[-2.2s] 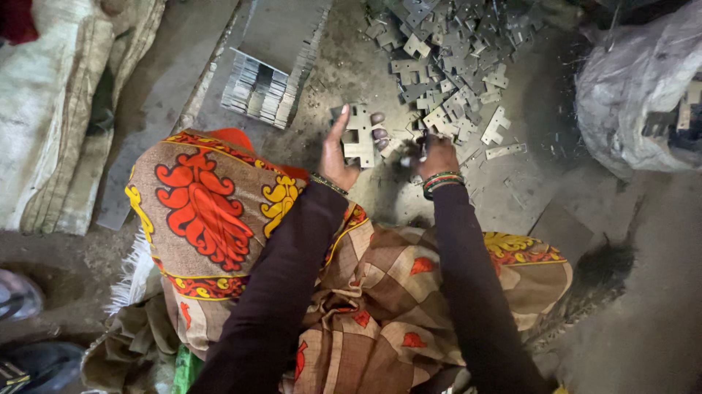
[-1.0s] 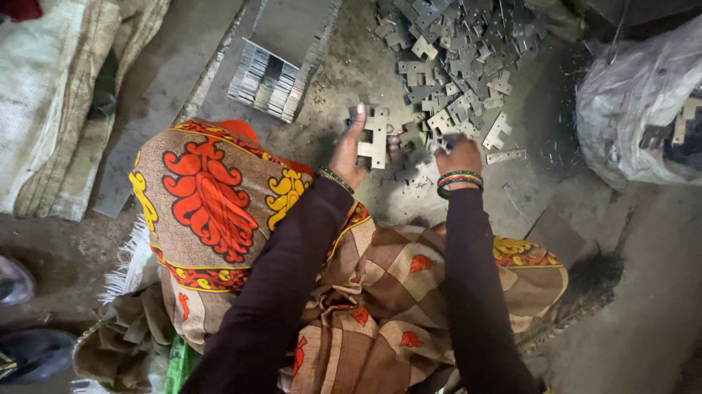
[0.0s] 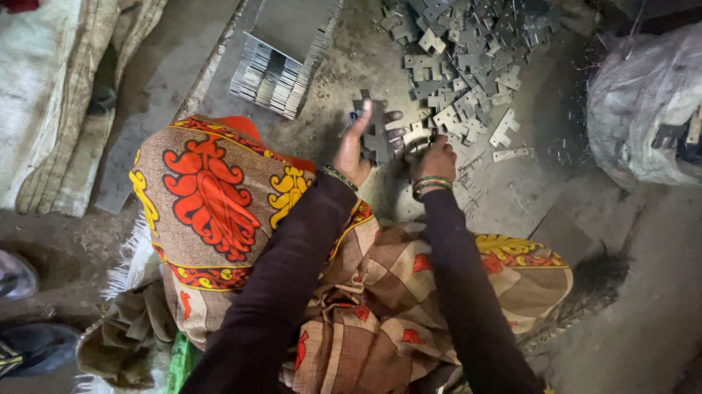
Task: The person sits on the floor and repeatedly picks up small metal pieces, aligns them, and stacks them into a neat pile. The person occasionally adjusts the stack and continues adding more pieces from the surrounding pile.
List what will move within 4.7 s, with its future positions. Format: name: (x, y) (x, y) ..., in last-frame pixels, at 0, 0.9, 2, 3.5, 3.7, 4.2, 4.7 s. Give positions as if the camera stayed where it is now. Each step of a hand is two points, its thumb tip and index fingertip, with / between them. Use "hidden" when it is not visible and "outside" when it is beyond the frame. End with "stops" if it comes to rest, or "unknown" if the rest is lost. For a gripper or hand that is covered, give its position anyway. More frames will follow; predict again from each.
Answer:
stack of notched metal hinge plates: (372, 129) (369, 132) (392, 139) (381, 130) (368, 118) (374, 127) (385, 130)
left hand: (365, 106)/(387, 107) (367, 108)/(387, 117) (382, 112)/(409, 123) (384, 115)/(395, 114) (373, 103)/(379, 102) (382, 108)/(389, 109) (390, 114)/(397, 116)
right hand: (411, 159)/(440, 141) (428, 133)/(427, 133) (454, 140)/(465, 120) (429, 109)/(423, 84) (457, 107)/(461, 95) (430, 151)/(433, 131) (428, 157)/(437, 132)

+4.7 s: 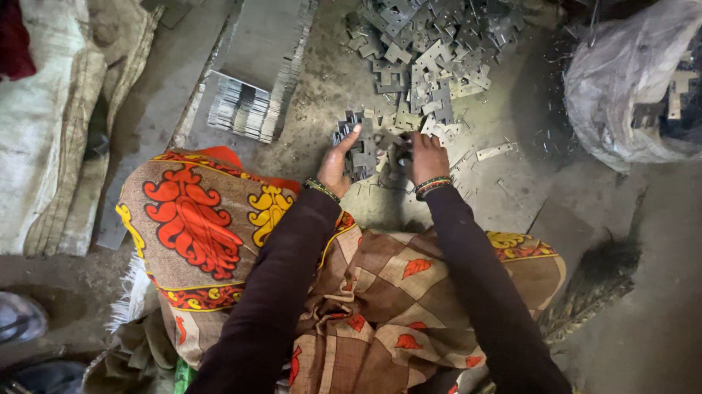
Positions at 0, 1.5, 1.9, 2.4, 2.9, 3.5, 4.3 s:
stack of notched metal hinge plates: (355, 144) (345, 147) (346, 141) (335, 137) (330, 139) stops
left hand: (356, 129)/(365, 130) (341, 124)/(356, 125) (342, 138)/(351, 135) (326, 121)/(341, 118) (324, 122)/(335, 119) (326, 121)/(335, 118) (326, 123)/(341, 123)
right hand: (407, 164)/(411, 140) (412, 146)/(420, 127) (420, 166)/(426, 154) (417, 172)/(423, 146) (441, 156)/(439, 147) (436, 156)/(434, 150) (402, 137)/(401, 132)

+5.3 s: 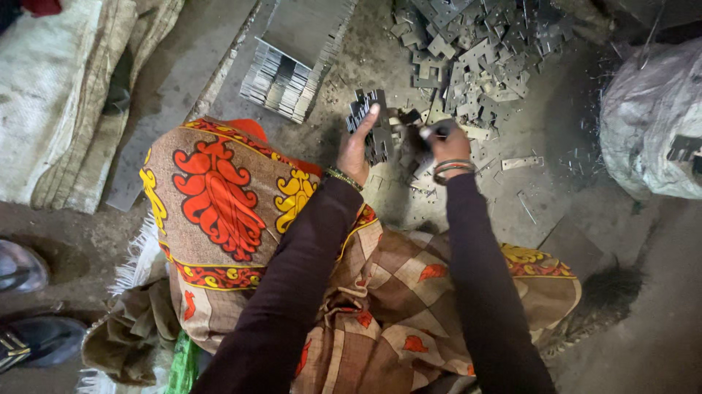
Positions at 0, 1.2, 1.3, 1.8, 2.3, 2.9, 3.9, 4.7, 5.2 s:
stack of notched metal hinge plates: (371, 126) (373, 121) (378, 121) (370, 122) (378, 122) (389, 126) (408, 154) (393, 141) (393, 140)
left hand: (373, 111)/(374, 103) (358, 105)/(374, 100) (347, 106)/(368, 99) (372, 112)/(381, 106) (359, 104)/(387, 99) (366, 108)/(391, 101) (399, 139)/(417, 145) (399, 137)/(402, 128) (404, 136)/(400, 123)
right hand: (427, 133)/(434, 122) (403, 139)/(420, 122) (401, 143)/(421, 118) (439, 132)/(442, 129) (434, 154)/(454, 142) (419, 168)/(444, 172) (486, 169)/(489, 150) (462, 194)/(481, 172) (448, 189)/(463, 167)

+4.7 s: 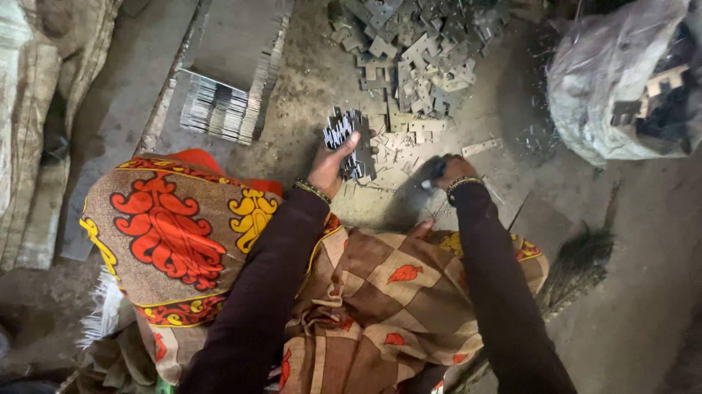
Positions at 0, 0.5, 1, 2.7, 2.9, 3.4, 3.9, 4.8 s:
stack of notched metal hinge plates: (349, 143) (349, 142) (353, 132) (284, 180) (259, 158) (274, 152) (309, 173) (367, 207)
left hand: (353, 139)/(356, 129) (357, 137)/(354, 125) (364, 140)/(356, 123) (298, 136)/(300, 120) (276, 134)/(283, 120) (289, 132)/(290, 121) (377, 169)/(369, 160) (362, 207)/(356, 156)
right hand: (428, 186)/(444, 163) (414, 183)/(425, 160) (404, 140)/(402, 120) (356, 177)/(358, 164) (368, 168)/(373, 156) (382, 140)/(392, 133) unknown

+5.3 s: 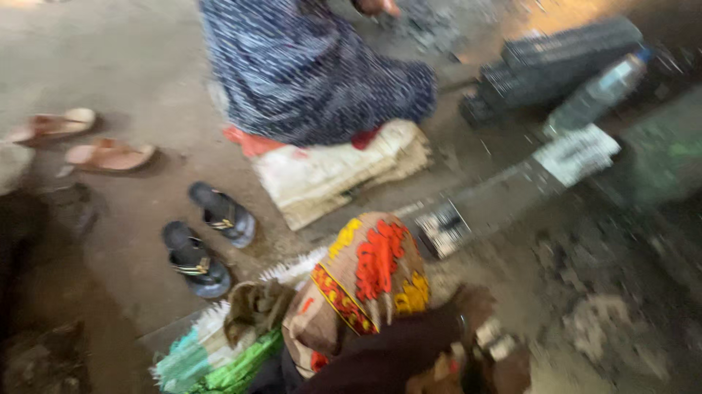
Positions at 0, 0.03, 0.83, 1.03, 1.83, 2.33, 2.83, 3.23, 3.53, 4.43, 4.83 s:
stack of notched metal hinge plates: (493, 339) (493, 339) (527, 224) (522, 215) (501, 207) (509, 197) (516, 187) (521, 180) stops
left hand: (475, 326)/(486, 304) (476, 321)/(484, 303) (513, 225)/(531, 197) (506, 210)/(530, 187) unknown
right hand: (484, 342)/(515, 332) (482, 341)/(512, 329) (522, 232)/(563, 206) (525, 223)/(558, 192) (515, 215)/(554, 194) (561, 191)/(579, 185) (551, 217)/(595, 218) (608, 314)/(620, 308) (616, 305)/(629, 318) (619, 308)/(621, 299) (572, 328)/(573, 313)

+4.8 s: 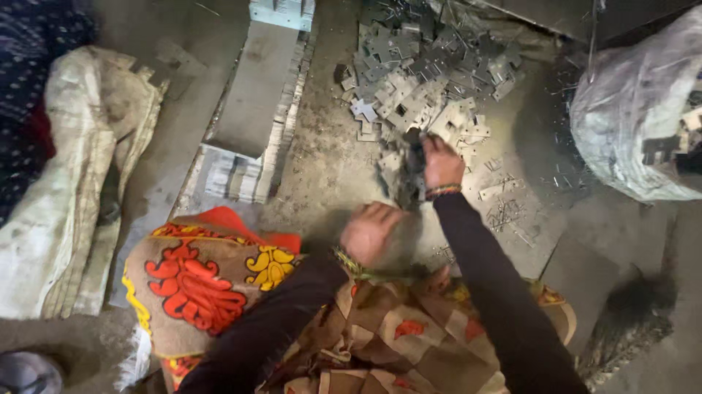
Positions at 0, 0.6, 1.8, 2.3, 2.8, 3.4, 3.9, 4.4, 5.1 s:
small stack of notched metal hinge plates: hidden hidden (321, 215) (341, 226) (357, 232) (350, 219) (337, 216) (356, 227) (335, 196)
left hand: (395, 232)/(407, 212) (365, 371)/(377, 358) (320, 199)/(339, 199) (329, 199)/(358, 208) (352, 204)/(375, 218) (350, 196)/(363, 204) (342, 196)/(355, 202) (348, 200)/(366, 205) (349, 203)/(351, 196)
right hand: (434, 154)/(427, 137) (455, 202)/(449, 185) (380, 229)/(386, 223) (424, 211)/(433, 199) (395, 195)/(383, 180) (397, 197)/(390, 188) (436, 233)/(441, 210) (410, 227)/(417, 219) (383, 242)/(400, 235)

